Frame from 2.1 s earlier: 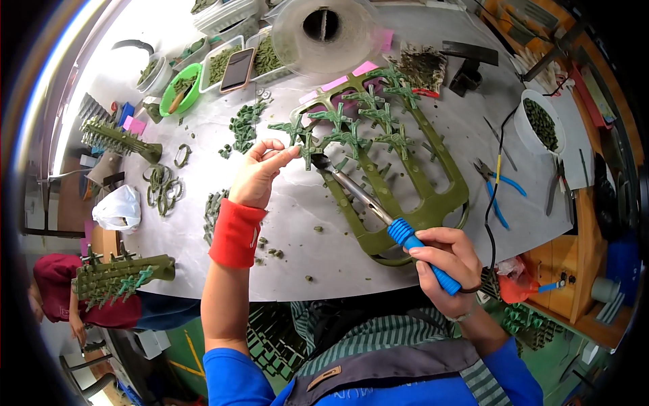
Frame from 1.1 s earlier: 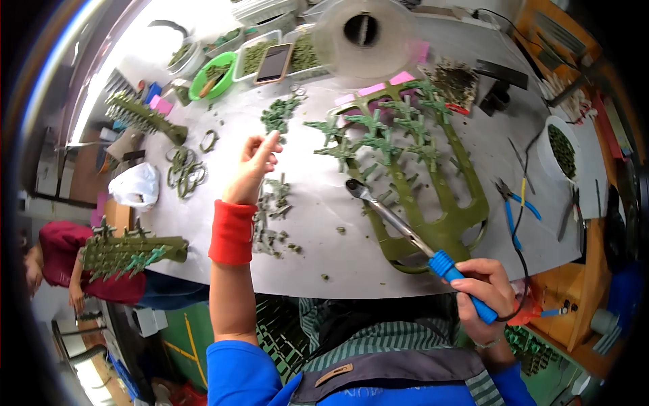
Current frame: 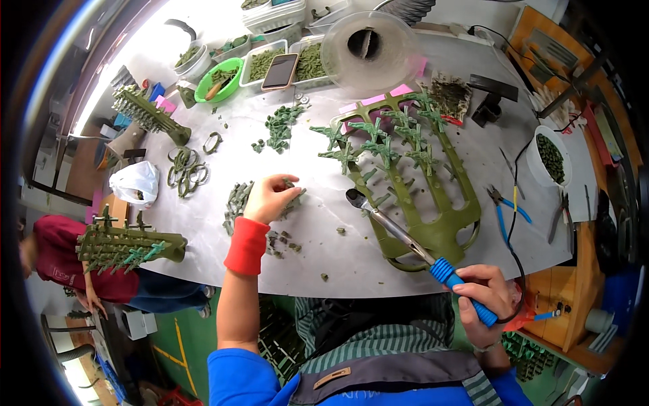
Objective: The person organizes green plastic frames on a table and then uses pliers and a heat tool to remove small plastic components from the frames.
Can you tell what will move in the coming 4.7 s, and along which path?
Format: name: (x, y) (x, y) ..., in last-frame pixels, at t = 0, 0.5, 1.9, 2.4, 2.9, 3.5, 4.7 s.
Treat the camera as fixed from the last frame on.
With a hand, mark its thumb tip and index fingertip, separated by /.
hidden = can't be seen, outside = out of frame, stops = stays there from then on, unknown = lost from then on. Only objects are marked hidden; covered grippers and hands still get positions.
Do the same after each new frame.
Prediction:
blue-handled soldering iron: (426, 258) (432, 252) (500, 242) (524, 93) (509, 94) stops
blue-handled cutting pliers: (503, 207) (503, 207) (503, 207) (503, 207) (503, 207) (503, 207) (289, 303)
small green branched piece: (295, 198) (342, 186) (357, 182) (357, 182) hidden hidden hidden
left hand: (296, 190)/(294, 182) (330, 180)/(331, 170) (329, 180)/(321, 173) (308, 251)/(309, 251) (302, 280)/(305, 277) (188, 250)/(180, 249) (188, 235)/(180, 237)
right hand: (459, 300)/(458, 287) (461, 291)/(459, 279) (531, 280)/(530, 272) (554, 103)/(547, 102) (548, 114)/(538, 111) (523, 198)/(520, 193) (301, 336)/(286, 286)

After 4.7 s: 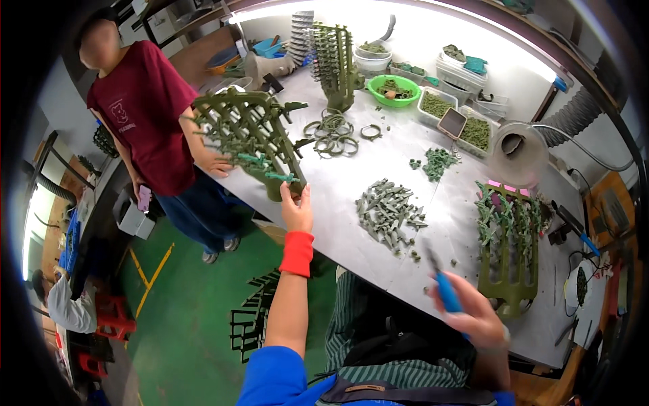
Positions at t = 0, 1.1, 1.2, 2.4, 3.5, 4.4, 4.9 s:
blue-handled cutting pliers: (444, 287) (309, 180) (310, 179) (305, 182) hidden hidden hidden
small teal branched piece: (281, 177) (283, 177) (283, 177) (263, 194) (229, 161) (235, 144) (237, 143)
left hand: (306, 185)/(293, 180) (282, 171)/(281, 166) (282, 171)/(282, 166) (254, 181)/(258, 178) (248, 147)/(249, 141) (252, 131)/(256, 134) (254, 130)/(258, 134)
right hand: (449, 315)/(439, 275) (334, 186)/(306, 160) (334, 186)/(306, 160) (332, 194)/(318, 172) (287, 133)/(282, 117) (270, 114)/(271, 105) (277, 117)/(279, 106)

